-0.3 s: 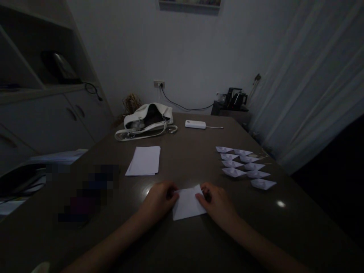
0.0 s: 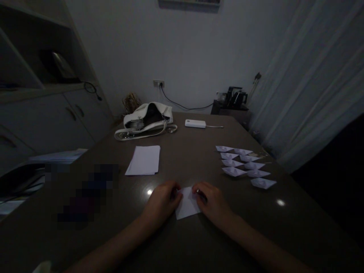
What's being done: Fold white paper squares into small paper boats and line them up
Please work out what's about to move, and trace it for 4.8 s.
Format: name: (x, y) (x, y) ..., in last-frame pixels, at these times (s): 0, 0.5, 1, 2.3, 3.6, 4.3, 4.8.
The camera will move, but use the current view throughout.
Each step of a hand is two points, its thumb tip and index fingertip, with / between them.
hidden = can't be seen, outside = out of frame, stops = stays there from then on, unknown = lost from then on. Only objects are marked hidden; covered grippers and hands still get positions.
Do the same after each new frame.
white folded paper sheet: (188, 203) (191, 204) (193, 206) (193, 210) (194, 215) stops
left hand: (181, 195)/(181, 193) (181, 199)/(186, 197) (186, 204)/(191, 203) (192, 212)/(190, 213) (190, 216)/(191, 218) (191, 217)/(191, 217) (190, 217)/(191, 215)
right hand: (199, 195)/(193, 194) (197, 193)/(195, 191) (195, 194)/(193, 190) (196, 202)/(193, 204) (198, 216)/(193, 215) stops

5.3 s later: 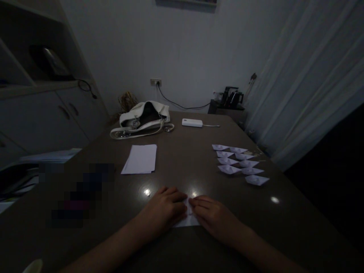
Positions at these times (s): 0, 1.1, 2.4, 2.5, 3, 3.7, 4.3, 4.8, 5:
left hand: (186, 214)/(186, 213) (184, 210)/(189, 210) (185, 212)/(190, 210) (185, 211)/(190, 210) (184, 212)/(190, 211) (182, 206)/(185, 204) (189, 192)/(188, 193) (177, 208)/(175, 207) (173, 215)/(171, 214)
right hand: (195, 214)/(188, 213) (195, 215)/(185, 214) (193, 200)/(194, 199) (189, 195)/(191, 194) (188, 198)/(190, 199) (194, 229)/(187, 209) (192, 233)/(185, 208) (191, 236)/(185, 210) (192, 232)/(185, 209)

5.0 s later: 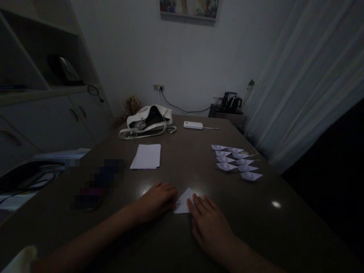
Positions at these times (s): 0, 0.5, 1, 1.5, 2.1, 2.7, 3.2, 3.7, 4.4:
white folded paper sheet: (188, 202) (188, 201) (189, 202) (190, 202) (190, 202) (191, 200) (189, 195) (189, 193) (188, 188)
left hand: (176, 205)/(174, 205) (183, 210)/(182, 208) (183, 198)/(183, 200) (185, 202)/(187, 204) (173, 209)/(178, 210) (180, 201)/(182, 194) (184, 194)/(185, 193) (178, 196)/(183, 198) (181, 188)/(183, 190)
right hand: (192, 220)/(186, 201) (195, 213)/(193, 208) (194, 197)/(193, 199) (193, 198)/(192, 199) (214, 208)/(203, 202) (207, 203)/(201, 198) (194, 195)/(193, 189) (197, 197)/(194, 199) (194, 189)/(193, 190)

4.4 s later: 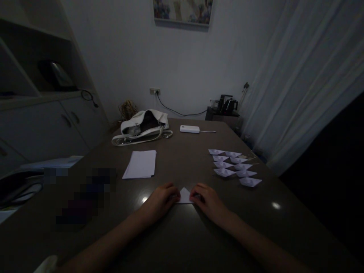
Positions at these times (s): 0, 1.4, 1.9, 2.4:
white folded paper sheet: (185, 196) (187, 204) (182, 216) (192, 203)
left hand: (178, 197)/(180, 199) (186, 197)/(183, 207) (188, 202)/(180, 215) (188, 203)/(183, 213)
right hand: (192, 198)/(191, 199) (190, 192)/(192, 197) (185, 198)/(190, 205) (195, 187)/(200, 192)

